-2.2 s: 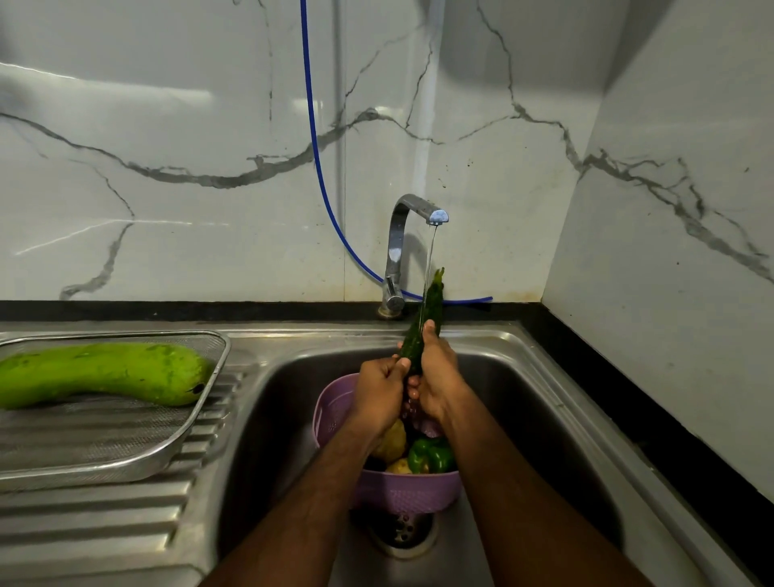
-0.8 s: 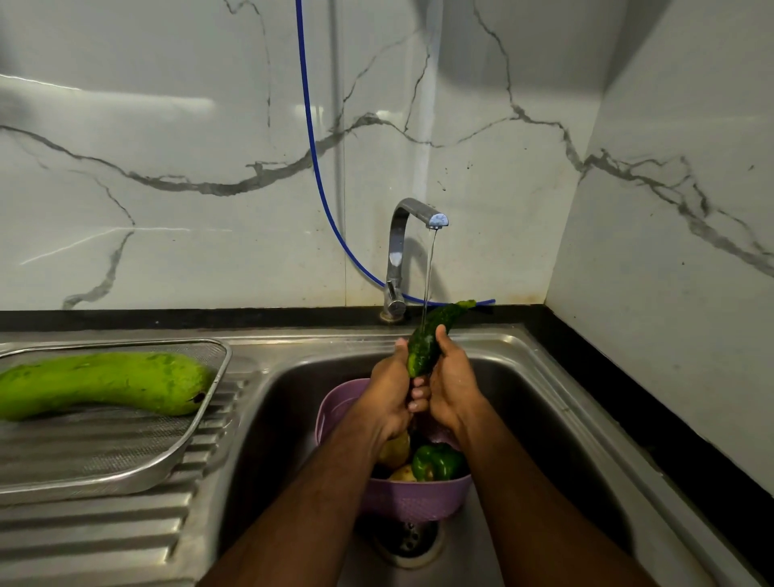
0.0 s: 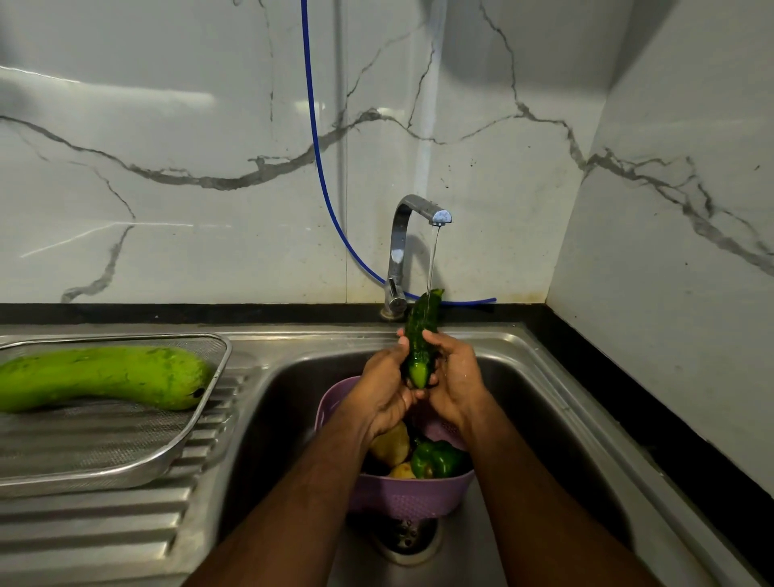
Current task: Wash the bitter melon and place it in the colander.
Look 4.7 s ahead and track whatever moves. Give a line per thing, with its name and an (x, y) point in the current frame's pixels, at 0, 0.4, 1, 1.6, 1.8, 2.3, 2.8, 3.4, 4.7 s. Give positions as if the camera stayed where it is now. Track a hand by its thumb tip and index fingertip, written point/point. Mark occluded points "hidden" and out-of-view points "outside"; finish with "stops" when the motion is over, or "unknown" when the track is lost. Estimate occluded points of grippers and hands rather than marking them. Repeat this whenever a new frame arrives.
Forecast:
dark green bitter melon: (421, 335) (426, 326) (433, 335) (417, 358) (418, 363) (410, 344) (443, 340) (446, 338) (412, 352)
left hand: (405, 340)/(429, 344) (423, 356)/(419, 339) (427, 374)/(422, 353) (400, 362)/(422, 390) (405, 357)/(428, 383) (411, 364)/(396, 345) (408, 363)/(411, 355) (410, 348)/(426, 360) (417, 362)/(412, 359)
right hand: (418, 335)/(404, 330) (436, 317)/(419, 326) (438, 316)/(438, 325) (412, 320)/(412, 329) (414, 312)/(410, 331) (409, 328)/(408, 335) (458, 335)/(454, 320) (435, 329)/(443, 317) (421, 327)/(414, 334)

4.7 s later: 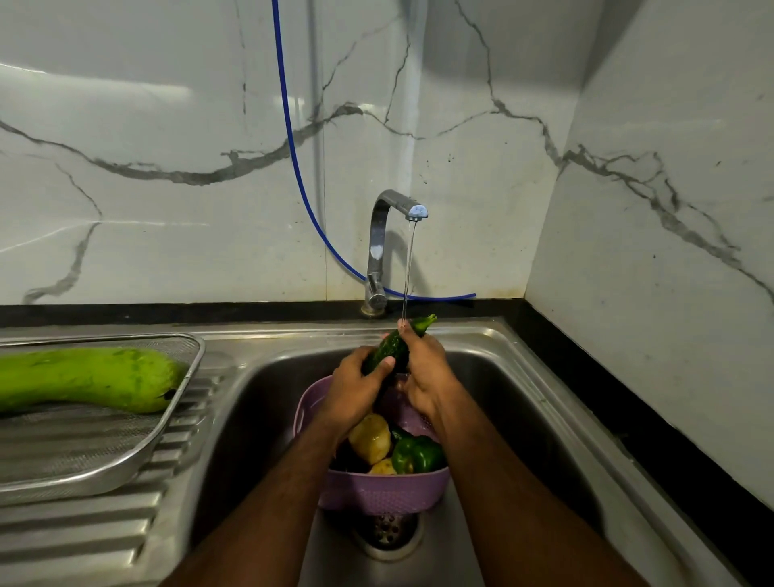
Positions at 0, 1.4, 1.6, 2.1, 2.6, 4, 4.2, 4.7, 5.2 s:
dark green bitter melon: (392, 349) (386, 363) (389, 370) (401, 371) (416, 342) (426, 329) (431, 333) (430, 336) (401, 342)
left hand: (396, 358)/(392, 355) (394, 400)/(381, 375) (400, 379)/(391, 373) (391, 341)/(403, 347) (417, 370)/(405, 343) (391, 352)/(404, 351) (396, 349)/(398, 342) (399, 350)/(394, 341) (385, 361)/(392, 365)
right hand: (401, 323)/(394, 330) (396, 325)/(387, 331) (398, 325)/(391, 330) (401, 322)/(391, 340) (419, 312)/(430, 325) (425, 312)/(423, 326) (432, 314)/(426, 328) (412, 320)/(427, 328) (375, 341)/(379, 340)

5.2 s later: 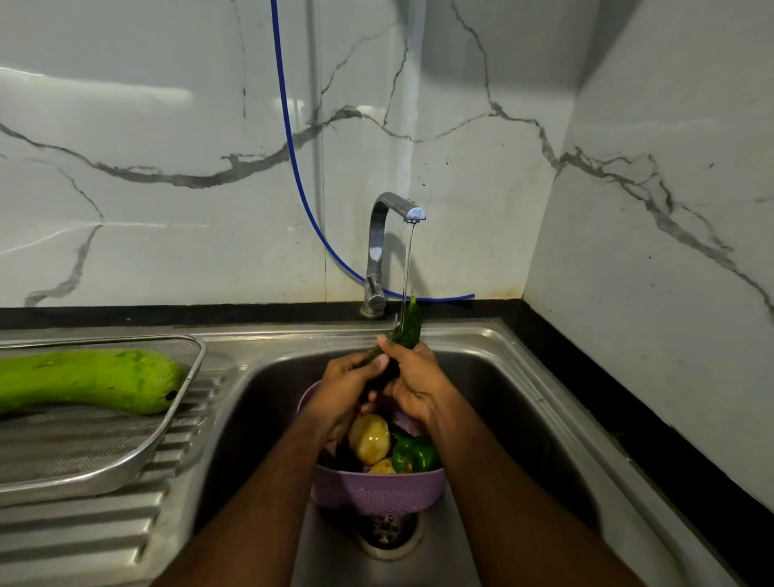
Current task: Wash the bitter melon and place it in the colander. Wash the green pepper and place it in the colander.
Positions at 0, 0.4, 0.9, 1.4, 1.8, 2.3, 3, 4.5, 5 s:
dark green bitter melon: (400, 343) (384, 359) (385, 374) (388, 391) (388, 371) (394, 346) (325, 359) (41, 431) (41, 431)
left hand: (384, 361)/(392, 365) (366, 354)/(388, 376) (366, 384)/(386, 392) (391, 414)/(396, 405) (384, 356)/(408, 381) (385, 365)/(387, 354) (221, 337)/(216, 352) (238, 325)/(234, 331) (366, 400)/(367, 401)
right hand: (374, 341)/(379, 341) (417, 311)/(377, 336) (413, 314)/(389, 338) (400, 324)/(384, 342) (395, 330)/(373, 346) (387, 343)/(389, 344) (306, 386)/(326, 351) (300, 333)/(291, 328) (415, 395)/(409, 395)

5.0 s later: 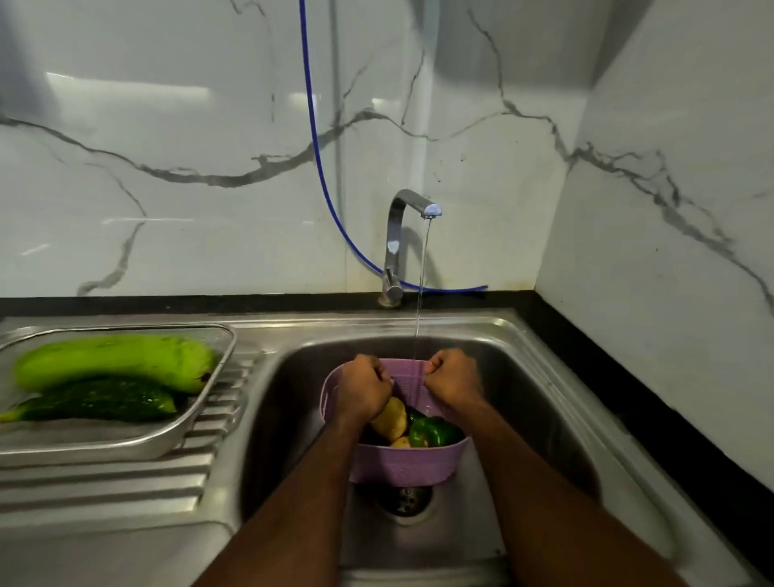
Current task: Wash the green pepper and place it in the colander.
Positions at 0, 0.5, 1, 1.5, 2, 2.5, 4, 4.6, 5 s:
green bell pepper: (432, 433) (426, 429) (416, 354) (396, 354) (399, 354) (399, 354) (404, 345) (400, 345) (410, 348)
left hand: (385, 383)/(386, 383) (384, 377)/(390, 380) (428, 388)/(406, 334) (406, 380)/(388, 335) (407, 379)/(391, 333) (408, 380)/(396, 339) (401, 335)/(408, 338) (408, 342)/(402, 335) (409, 350)/(405, 335)
right hand: (430, 379)/(425, 379) (416, 411)/(417, 407) (419, 337)/(414, 334) (394, 333)/(395, 330) (392, 339)/(396, 330) (398, 350)/(394, 330) (409, 319)/(402, 320) (403, 327)/(403, 322) (410, 335)/(405, 322)

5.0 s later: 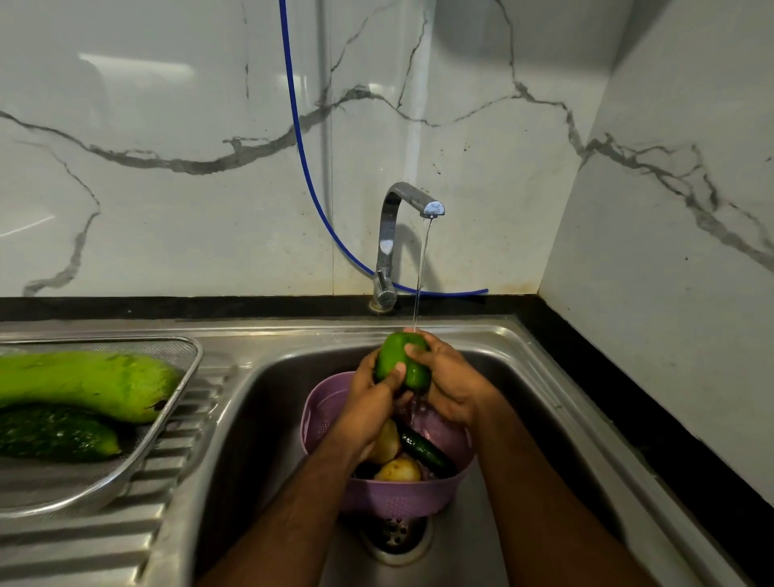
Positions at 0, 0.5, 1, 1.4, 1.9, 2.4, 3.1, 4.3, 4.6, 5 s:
left hand: (403, 367)/(398, 348) (384, 361)/(417, 375) (405, 362)/(412, 371) (391, 352)/(407, 354) (376, 355)/(398, 362) (387, 355)/(400, 343) (403, 345)/(404, 352) (394, 352)/(401, 358) (415, 360)/(404, 339) (415, 375)/(396, 344)
right hand: (403, 348)/(398, 332) (417, 326)/(395, 337) (415, 332)/(401, 335) (405, 326)/(399, 326) (390, 367)/(393, 336) (422, 323)/(401, 330) (405, 328)/(398, 328) (399, 351)/(389, 346) (416, 319)/(404, 332) (398, 351)/(393, 328)

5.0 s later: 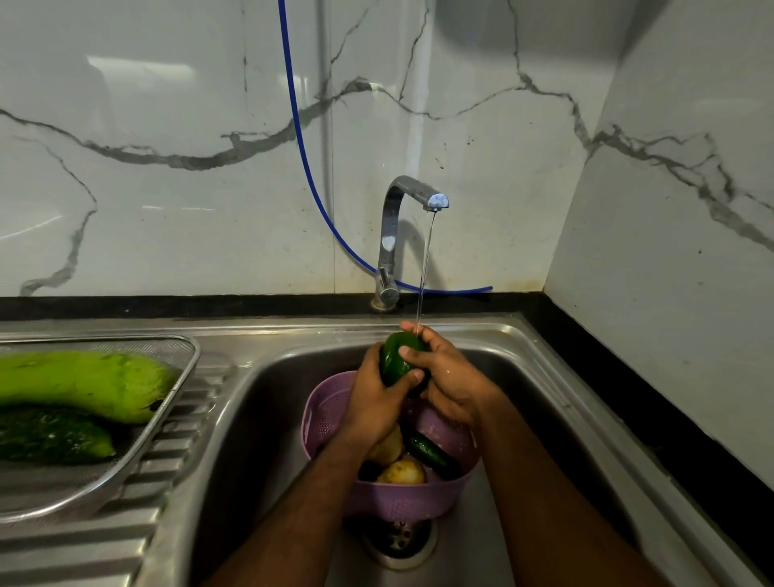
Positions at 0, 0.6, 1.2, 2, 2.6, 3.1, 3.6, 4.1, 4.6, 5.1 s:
left hand: (419, 374)/(399, 342) (417, 385)/(395, 333) (417, 387)/(395, 328) (419, 366)/(400, 331) (429, 377)/(405, 338) (433, 395)/(407, 332) (421, 372)/(394, 330) (419, 385)/(397, 329) stops
right hand: (401, 349)/(395, 325) (405, 334)/(392, 322) (410, 322)/(400, 325) (404, 326)/(398, 321) (403, 351)/(404, 323) (406, 315)/(411, 335) (394, 346)/(397, 323) (409, 340)/(398, 326) (409, 329)/(399, 323) (401, 342)/(395, 329)

